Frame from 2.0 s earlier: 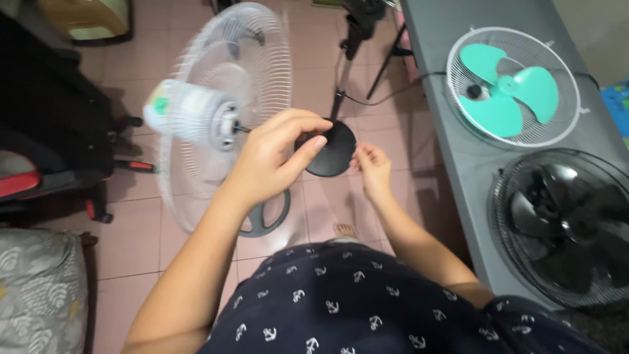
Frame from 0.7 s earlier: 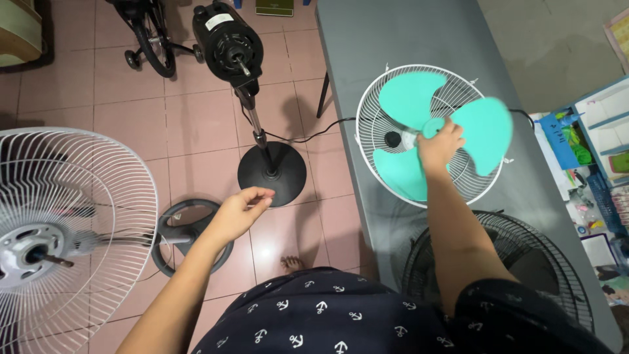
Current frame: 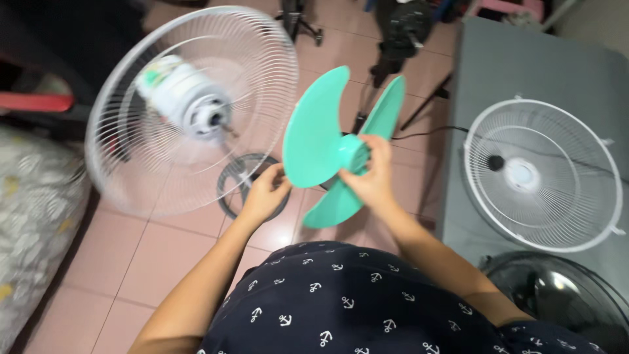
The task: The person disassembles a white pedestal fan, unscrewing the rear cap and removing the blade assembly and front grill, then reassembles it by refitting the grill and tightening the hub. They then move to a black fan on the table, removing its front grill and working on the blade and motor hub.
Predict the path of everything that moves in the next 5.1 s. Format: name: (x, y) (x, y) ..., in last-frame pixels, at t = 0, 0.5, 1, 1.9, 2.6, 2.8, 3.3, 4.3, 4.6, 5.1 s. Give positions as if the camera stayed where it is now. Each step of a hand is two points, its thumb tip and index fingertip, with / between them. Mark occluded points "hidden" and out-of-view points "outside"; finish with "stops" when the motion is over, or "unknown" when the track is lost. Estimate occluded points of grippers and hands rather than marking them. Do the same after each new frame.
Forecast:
teal three-blade fan propeller: (348, 152) (260, 134) (286, 129) (258, 117) (235, 103) (235, 102) (211, 97) (219, 98) (234, 116) (234, 116)
left hand: (292, 181)/(288, 167) (197, 210)/(188, 206) (218, 197)/(195, 184) (223, 200)/(208, 177) (211, 193)/(205, 166) (207, 191)/(201, 165) (206, 192)/(199, 162) (214, 193)/(208, 169) (247, 216)/(235, 206) (341, 186)/(344, 176)
right hand: (339, 169)/(359, 137) (261, 150)/(281, 119) (288, 144)/(301, 123) (279, 140)/(299, 104) (256, 129)/(282, 91) (252, 118)/(281, 89) (241, 124)/(264, 84) (242, 127)/(268, 85) (267, 149)/(289, 101) (431, 164)/(433, 157)

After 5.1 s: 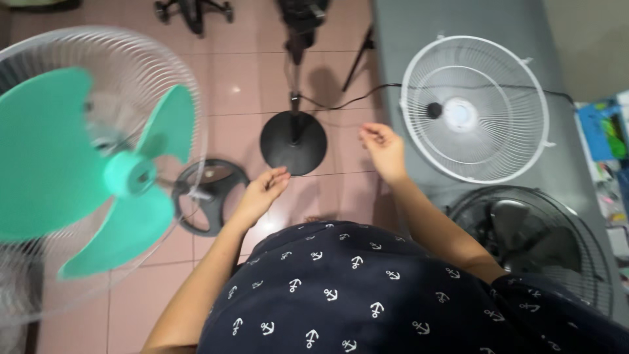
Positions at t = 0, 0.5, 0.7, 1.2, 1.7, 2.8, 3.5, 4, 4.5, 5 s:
teal three-blade fan propeller: (123, 174) (123, 174) (123, 174) (123, 174) (123, 174) (124, 154) (131, 156) (132, 152) (128, 146) (115, 154)
black blade locking cap: (433, 110) (429, 116) (428, 116) (299, 115) (173, 156) (148, 163) (164, 159) (136, 172) (140, 155) (144, 157)
left hand: (284, 183)/(286, 171) (326, 166)/(328, 156) (309, 165)/(310, 157) (228, 182)/(212, 179) (188, 212)/(164, 210) (157, 201)/(125, 176) (165, 192)/(135, 170) (171, 182)/(139, 161) (152, 176)/(142, 159) (143, 185)/(138, 175)
right hand: (364, 135)/(365, 126) (418, 118)/(432, 101) (417, 121)/(428, 105) (306, 123)/(303, 104) (195, 157)/(196, 132) (191, 161)/(187, 134) (210, 155)/(206, 129) (191, 161)/(178, 139) (176, 144)/(182, 130) (177, 127)/(181, 143)

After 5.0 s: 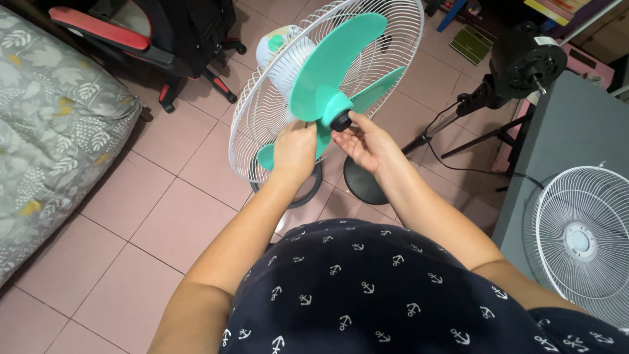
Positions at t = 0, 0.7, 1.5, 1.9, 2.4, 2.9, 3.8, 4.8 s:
teal three-blade fan propeller: (333, 107) (327, 108) (323, 109) (320, 107) (321, 108) (323, 109) (321, 109) (324, 114)
black blade locking cap: (341, 121) (336, 122) (330, 122) (326, 119) (326, 119) (331, 122) stops
left hand: (311, 138)/(314, 128) (304, 138)/(308, 128) (300, 135)/(303, 127) (300, 135)/(300, 126) (297, 133)/(300, 125) (301, 135)/(304, 128) (298, 135)/(298, 127) (333, 140)/(313, 116)
right hand: (353, 112)/(344, 124) (336, 126)/(352, 113) (324, 125)/(341, 115) (340, 108)/(320, 127) (329, 117)/(332, 124) (321, 130)/(341, 118) (320, 133)/(333, 114) (343, 118)/(331, 143)

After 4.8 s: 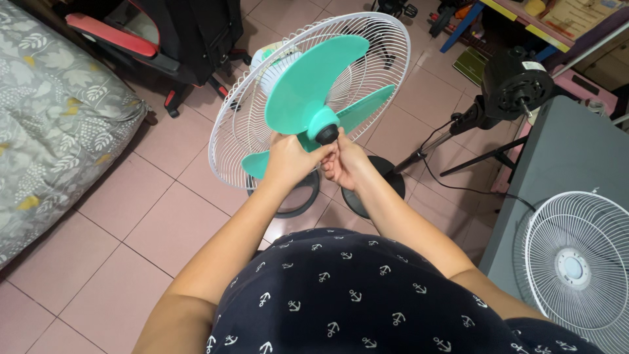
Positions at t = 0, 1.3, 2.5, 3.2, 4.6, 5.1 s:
left hand: (329, 148)/(311, 124) (306, 126)/(295, 125) (309, 129)/(301, 132) (306, 127)/(299, 131) (302, 117)/(296, 119) (306, 118)/(297, 120)
right hand: (342, 128)/(328, 152) (322, 146)/(342, 130) (344, 137)/(341, 144) (328, 147)/(343, 138) (335, 126)/(323, 141) (339, 127)/(339, 133)

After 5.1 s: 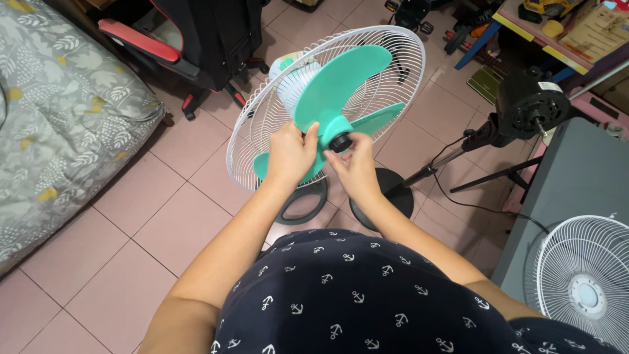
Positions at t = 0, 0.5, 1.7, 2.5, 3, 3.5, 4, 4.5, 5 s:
right hand: (349, 136)/(348, 142) (360, 141)/(341, 154) (338, 151)/(349, 130) (340, 154)/(336, 148) (341, 154)/(345, 139) (343, 138)/(341, 143) (339, 155)/(340, 143) (345, 150)/(345, 133) (338, 142)/(339, 144)

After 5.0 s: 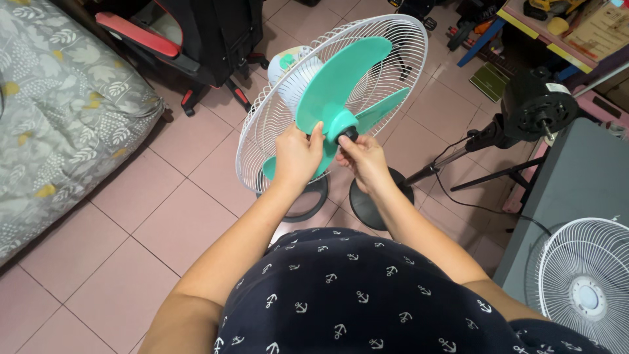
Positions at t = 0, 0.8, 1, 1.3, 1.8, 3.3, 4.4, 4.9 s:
left hand: (321, 126)/(316, 129) (318, 122)/(314, 127) (316, 121)/(312, 125) (318, 122)/(313, 125) (320, 123)/(317, 127) (319, 141)/(307, 131) (360, 195)/(355, 193) (428, 237)/(436, 205)
right hand: (339, 138)/(340, 140) (344, 149)/(345, 134) (339, 148)/(340, 133) (348, 130)/(341, 140) (341, 149)/(340, 139) (334, 146)/(359, 126) (370, 198)/(396, 186) (471, 237)/(504, 234)

